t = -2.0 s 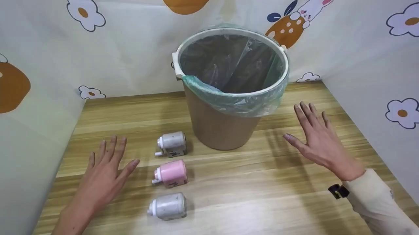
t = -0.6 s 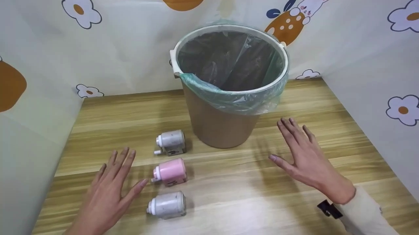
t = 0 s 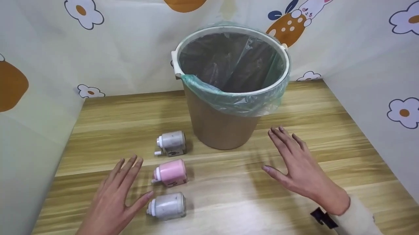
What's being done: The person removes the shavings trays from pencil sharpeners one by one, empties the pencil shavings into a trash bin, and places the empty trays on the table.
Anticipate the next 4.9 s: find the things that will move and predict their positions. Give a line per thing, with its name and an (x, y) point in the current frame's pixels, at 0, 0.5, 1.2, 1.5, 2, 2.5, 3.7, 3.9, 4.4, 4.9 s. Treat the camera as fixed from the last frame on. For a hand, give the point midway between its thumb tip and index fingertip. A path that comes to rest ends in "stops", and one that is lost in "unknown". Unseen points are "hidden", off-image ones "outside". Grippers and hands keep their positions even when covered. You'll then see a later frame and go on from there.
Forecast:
light gray pencil sharpener: (168, 206) (168, 206) (168, 206) (168, 206) (168, 206) (168, 206) (168, 204) (168, 202) (164, 197) (163, 193)
left hand: (146, 178) (154, 186) (163, 195) (168, 199) (172, 204) (173, 204) (172, 207) (172, 203) (168, 198) (169, 194)
right hand: (263, 151) (254, 158) (245, 166) (239, 170) (230, 175) (219, 178) (202, 186) (199, 187) (192, 193) (184, 196)

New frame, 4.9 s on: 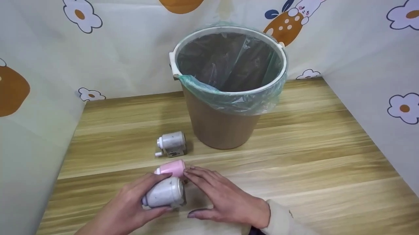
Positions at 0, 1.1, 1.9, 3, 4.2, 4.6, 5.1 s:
light gray pencil sharpener: (164, 193) (164, 192) (164, 193) (162, 195) (155, 194) (155, 195) (157, 196)
smoky transparent shavings tray: hidden hidden hidden (184, 193) (196, 187) (200, 185) (207, 185)
left hand: (170, 194) (170, 194) (169, 194) (169, 196) (161, 196) stops
right hand: (185, 196) (175, 194) (175, 194) (183, 196) (200, 188) (205, 187) (212, 186)

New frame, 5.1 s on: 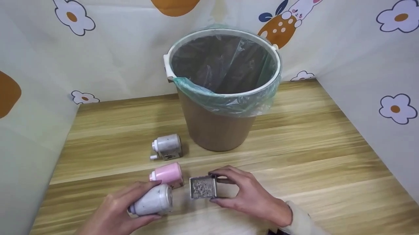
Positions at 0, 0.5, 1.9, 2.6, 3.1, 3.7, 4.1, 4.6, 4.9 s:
light gray pencil sharpener: (153, 200) (155, 203) (160, 206) stops
smoky transparent shavings tray: (203, 187) (210, 184) (224, 173) (228, 161) (233, 152) (242, 135) (242, 127) (247, 106) (250, 94)
left hand: (158, 203) (160, 204) (166, 207) stops
right hand: (208, 189) (214, 185) (230, 174) (235, 162) (241, 152) (249, 136) (250, 129) (254, 109) (257, 97)

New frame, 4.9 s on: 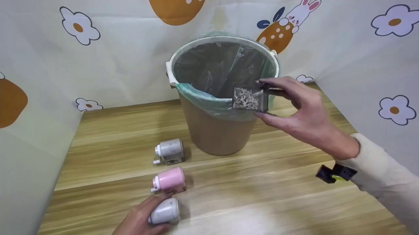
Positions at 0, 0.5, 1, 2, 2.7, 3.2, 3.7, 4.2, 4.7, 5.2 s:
smoky transparent shavings tray: (250, 98) (254, 78) (247, 73) (243, 71) (243, 68) (245, 70) (245, 73) (245, 75) (246, 73) (252, 75)
left hand: (168, 213) (167, 212) (168, 212) (168, 212) (169, 213) (169, 213) (168, 213) (169, 213) (170, 213) (166, 204)
right hand: (257, 101) (260, 83) (253, 77) (249, 72) (247, 71) (244, 78) (244, 81) (247, 83) (254, 80) (259, 78)

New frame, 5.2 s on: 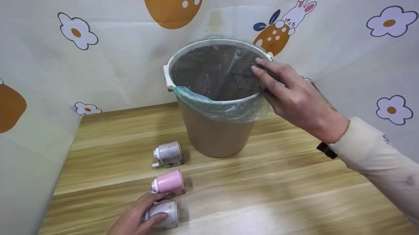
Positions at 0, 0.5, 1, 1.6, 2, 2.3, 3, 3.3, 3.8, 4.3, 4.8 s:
smoky transparent shavings tray: (247, 77) (253, 81) (258, 92) (260, 105) (257, 116) (255, 123) (248, 141) (245, 147) (242, 155) (238, 169) (234, 180)
left hand: (165, 207) (160, 200) (154, 196) (155, 191) (158, 189) (160, 186) (159, 184) (159, 184) (162, 185) stops
right hand: (255, 80) (263, 84) (268, 94) (270, 107) (266, 117) (263, 124) (253, 143) (251, 150) (246, 157) (242, 171) (239, 182)

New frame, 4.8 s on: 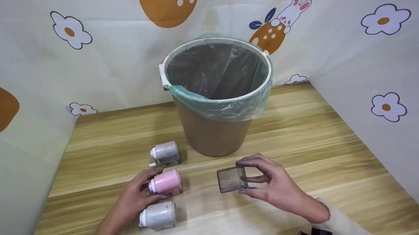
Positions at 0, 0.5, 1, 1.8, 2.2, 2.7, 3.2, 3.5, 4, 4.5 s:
smoky transparent shavings tray: (232, 179) (230, 189) (228, 198) (228, 204) stops
right hand: (236, 180) (232, 189) (230, 199) (229, 206) stops

